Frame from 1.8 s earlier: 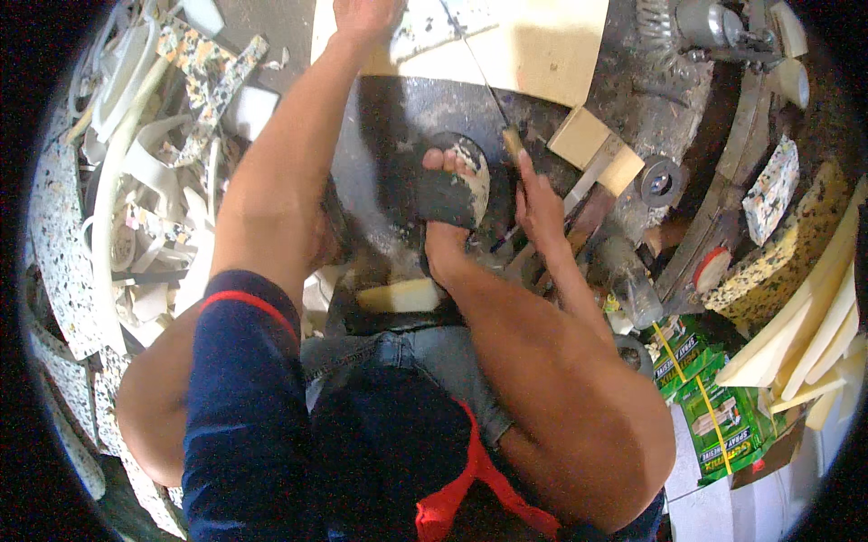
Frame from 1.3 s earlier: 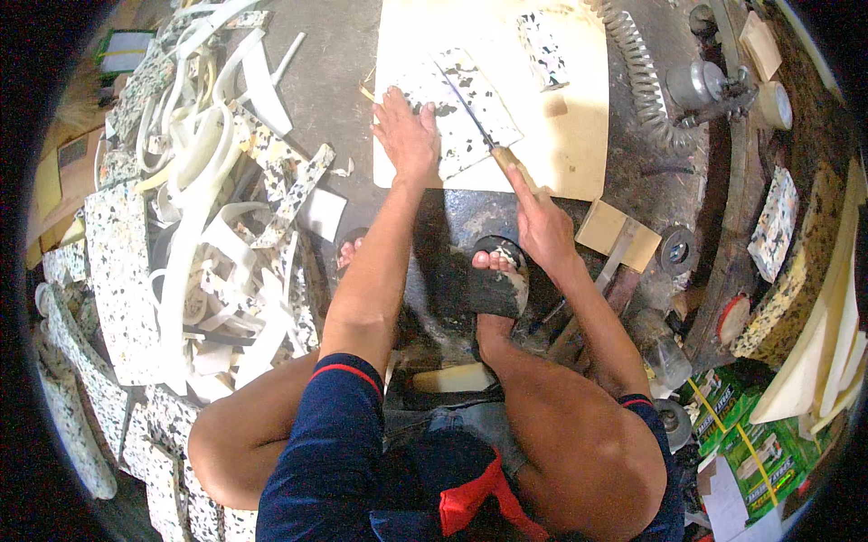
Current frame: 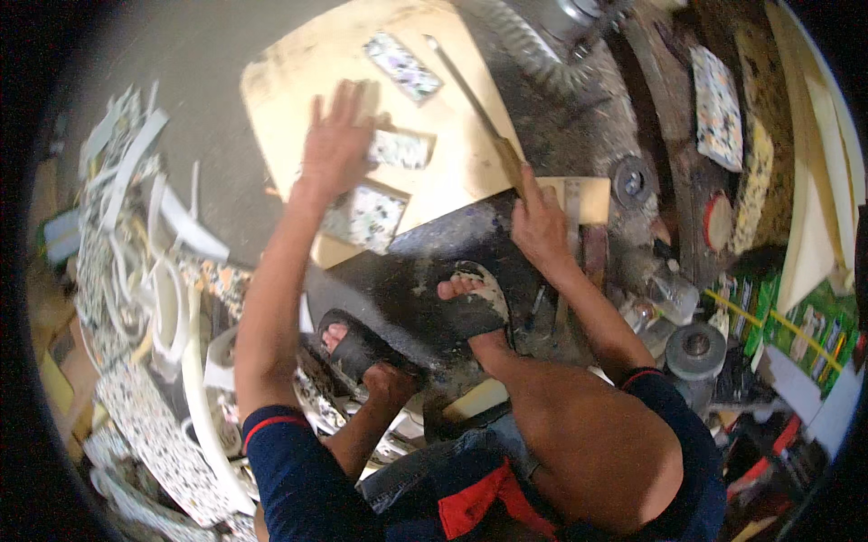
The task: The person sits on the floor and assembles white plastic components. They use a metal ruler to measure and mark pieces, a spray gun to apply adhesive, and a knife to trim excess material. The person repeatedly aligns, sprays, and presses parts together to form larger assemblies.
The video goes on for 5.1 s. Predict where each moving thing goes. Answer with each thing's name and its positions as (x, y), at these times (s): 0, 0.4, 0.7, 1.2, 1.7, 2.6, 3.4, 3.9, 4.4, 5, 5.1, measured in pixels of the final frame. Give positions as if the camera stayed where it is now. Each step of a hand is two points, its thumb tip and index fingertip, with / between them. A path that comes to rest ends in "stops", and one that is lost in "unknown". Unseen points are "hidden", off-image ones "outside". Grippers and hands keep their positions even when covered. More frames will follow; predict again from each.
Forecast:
long knife with wooden handle: (488, 125) (480, 136) (589, 208) (710, 252) (712, 292) (598, 296) hidden hidden hidden hidden hidden
wide speckled foam block: (364, 214) (364, 214) (364, 214) (364, 214) (364, 214) (364, 214) (364, 214) (364, 214) (364, 214) (370, 280) (385, 274)
narrow speckled foam strip: (396, 148) (405, 89) (254, 76) hidden hidden hidden hidden hidden hidden hidden hidden
small speckled foam strip: (401, 66) (416, 26) (286, 62) hidden hidden hidden hidden hidden hidden hidden hidden
plywood backrest with metal bar: (572, 203) (572, 203) (572, 203) (572, 203) (572, 203) (572, 203) (551, 157) (245, 176) (286, 231) (147, 313) (144, 306)
plywood seat board: (380, 122) (380, 122) (380, 122) (380, 122) (380, 122) (380, 122) (380, 122) (379, 110) (406, 161) (397, 192) (397, 192)
left hand: (367, 154)/(365, 118) (428, 59)/(390, 56) (273, 106)/(244, 87) (177, 429)/(154, 432) (195, 469)/(180, 474) (273, 428)/(247, 418) (397, 209)/(375, 183) (284, 205)/(290, 202) (319, 262)/(328, 255) (217, 349)/(225, 345) (210, 348)/(223, 345)
right hand: (522, 203)/(530, 163) (505, 212)/(518, 177) (594, 296)/(623, 262) (697, 295)/(711, 271) (708, 323)/(700, 311) (588, 341)/(607, 330) (559, 269)/(576, 257) (479, 148)/(513, 118) (517, 193)/(538, 182) (415, 309)/(380, 265) (436, 310)/(401, 267)

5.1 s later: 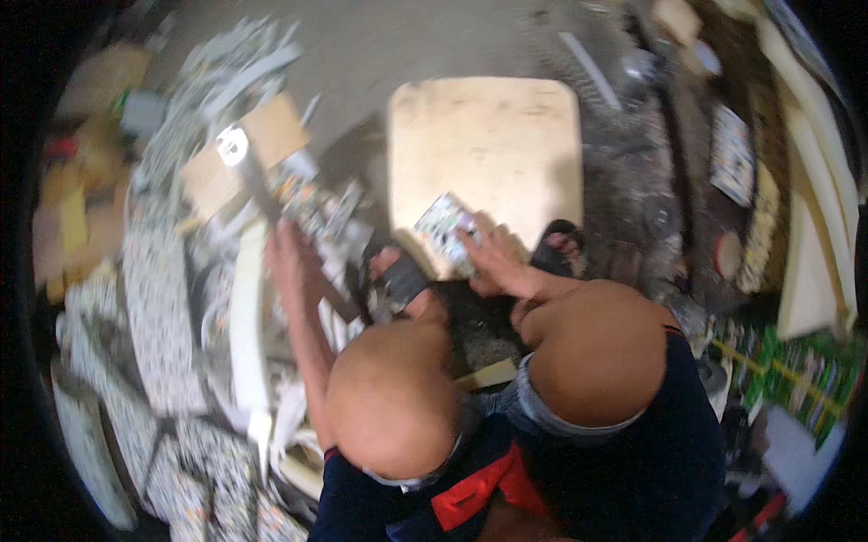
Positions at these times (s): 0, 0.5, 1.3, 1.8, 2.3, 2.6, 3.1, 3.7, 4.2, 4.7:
wide speckled foam block: (449, 230) (478, 258) stops
plywood backrest with metal bar: (244, 159) (349, 11) (332, 2) (318, 11) (312, 19) (302, 29) (302, 24) (321, 27) (333, 32) (326, 29)
metal spray gun with coiled hose: (643, 68) (647, 76) (518, 8) (390, 5) (385, 13) (397, 8) (389, 29) (405, 26) (372, 45) (384, 71)
left hand: (284, 217)/(293, 224) (362, 80)/(375, 92) (363, 56)/(381, 66) (354, 63)/(367, 66) (348, 71)/(361, 79) (343, 76)/(357, 80) (339, 71)/(351, 76) (364, 77)/(371, 87) (375, 81)/(378, 92) (376, 79)/(377, 91)
right hand: (478, 280)/(462, 232) (640, 96)/(667, 103) (554, 23)/(542, 18) outside/(416, 13) (395, 1)/(412, 20) outside/(417, 21) (402, 12)/(417, 43) (433, 9)/(429, 42) (405, 24)/(391, 44) (411, 52)/(403, 84)

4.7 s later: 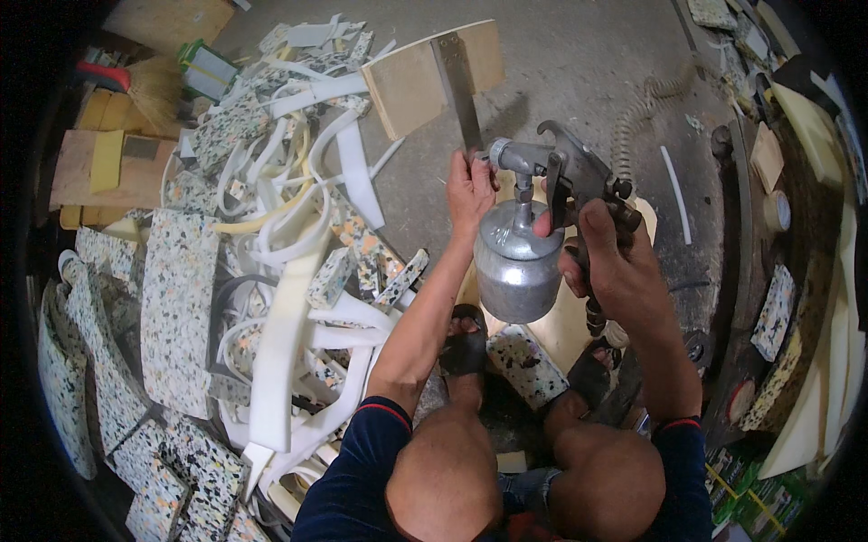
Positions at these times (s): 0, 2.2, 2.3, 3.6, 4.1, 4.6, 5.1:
plywood backrest with metal bar: (445, 77) (526, 187) stops
metal spray gun with coiled hose: (545, 217) (654, 300) (654, 299) (699, 212) (705, 216) stops
left hand: (483, 156)/(479, 167) (652, 302)/(677, 292) (649, 300)/(675, 289) (669, 272)/(682, 273) (670, 288)/(682, 274) (677, 287)/(690, 271) (674, 288)/(692, 269)
right hand: (577, 200)/(543, 216) (625, 289)/(623, 268) (623, 287)/(621, 266) (767, 248)/(740, 201) (778, 258)/(752, 213) (783, 260)/(757, 210) (786, 260)/(757, 209)

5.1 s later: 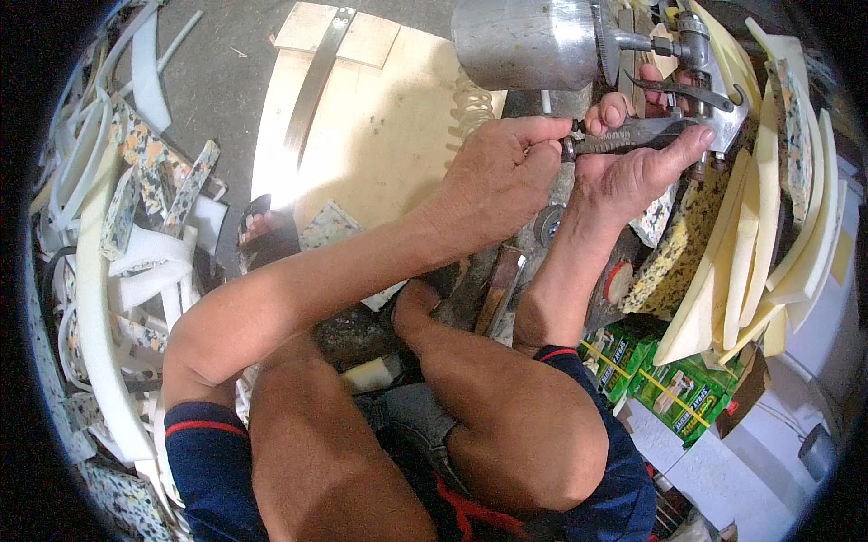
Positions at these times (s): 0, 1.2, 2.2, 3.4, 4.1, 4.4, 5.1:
plywood backrest with metal bar: (338, 34) (338, 34) outside (320, 26) (312, 27) stops
metal spray gun with coiled hose: (610, 60) (589, 66) (410, 15) (513, 46) (540, 35) stops
left hand: (552, 147)/(575, 127) (525, 172)/(532, 133) (287, 35)/(271, 37) (327, 107)/(306, 100) (494, 96)/(510, 110) stops
right hand: (725, 144)/(679, 78) (697, 137)/(652, 81) (422, 42)/(420, 16) (618, 73)/(557, 24) (702, 108)/(627, 22) stops

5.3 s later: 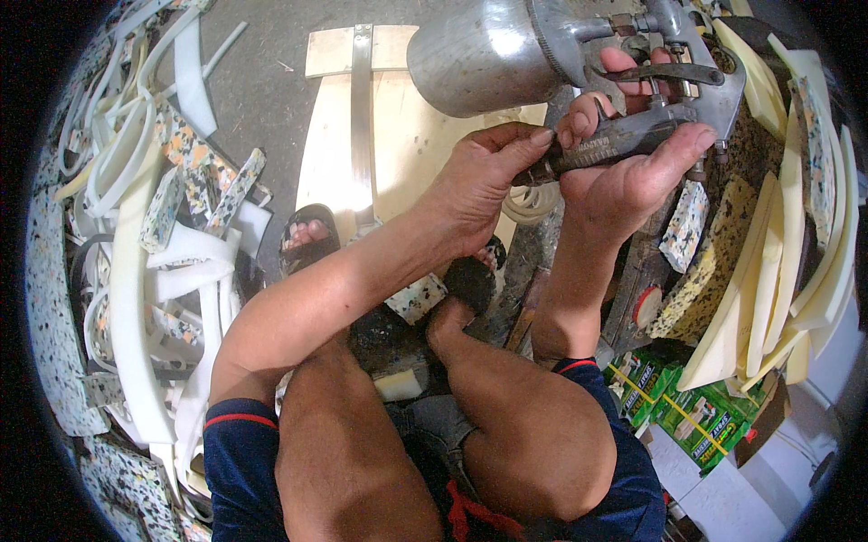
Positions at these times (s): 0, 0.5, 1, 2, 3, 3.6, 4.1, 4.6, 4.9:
plywood backrest with metal bar: (362, 50) (362, 50) (361, 51) outside outside outside (390, 62) (396, 68) (396, 68)
metal spray gun with coiled hose: (574, 68) (572, 67) (510, 118) (443, 81) (437, 91) (460, 125) (607, 188) (650, 188) (658, 170)
left hand: (534, 129)/(547, 133) (534, 133)/(550, 137) (372, 129)/(352, 131) (326, 68)/(327, 71) (359, 89)/(348, 92) (363, 87)/(357, 85) (358, 143)/(340, 141) (579, 209)/(569, 217) (613, 200)/(605, 222)
right hand: (728, 144)/(653, 53) (723, 140)/(653, 53) (575, 141)/(535, 118) (453, 91)/(455, 71) (476, 93)/(449, 78) (535, 153)/(489, 128) (627, 206)/(616, 185) (688, 240)/(685, 200) (714, 248)/(709, 195)

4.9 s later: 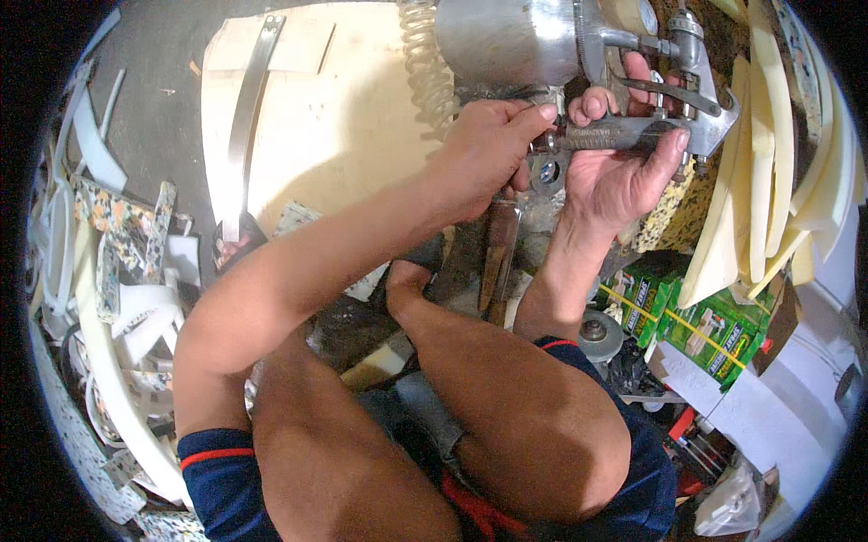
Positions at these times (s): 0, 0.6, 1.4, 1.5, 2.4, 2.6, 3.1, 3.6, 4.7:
plywood backrest with metal bar: (266, 45) (266, 45) (266, 45) (266, 45) (266, 45) (267, 54) (268, 50) (242, 69) hidden
metal spray gun with coiled hose: (594, 57) (585, 50) (580, 51) (577, 51) (561, 121) (540, 131) (543, 148) hidden (506, 93)
left hand: (546, 106)/(545, 135) (549, 108)/(547, 127) (544, 115)/(542, 122) (543, 114)/(542, 121) (237, 182)/(204, 164) (259, 173)/(232, 175) (256, 150)/(239, 146) (263, 266)/(255, 245) unknown

